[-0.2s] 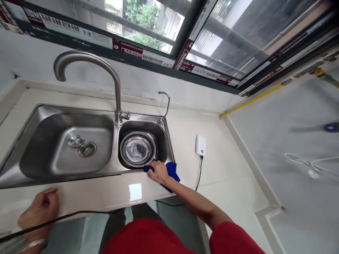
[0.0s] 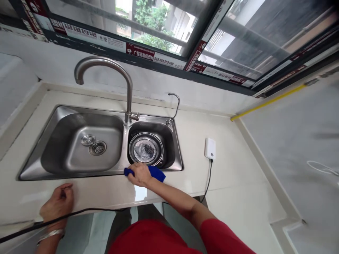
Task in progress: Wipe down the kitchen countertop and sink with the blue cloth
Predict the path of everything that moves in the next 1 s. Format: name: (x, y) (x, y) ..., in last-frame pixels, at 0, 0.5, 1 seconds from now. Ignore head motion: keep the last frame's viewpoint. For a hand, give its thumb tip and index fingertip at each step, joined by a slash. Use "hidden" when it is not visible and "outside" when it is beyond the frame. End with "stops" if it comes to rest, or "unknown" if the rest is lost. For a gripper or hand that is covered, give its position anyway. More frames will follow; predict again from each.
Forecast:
blue cloth: (148, 173) (125, 156) (125, 130)
right hand: (130, 175)/(128, 169) (116, 157)/(112, 152) (117, 132)/(115, 129)

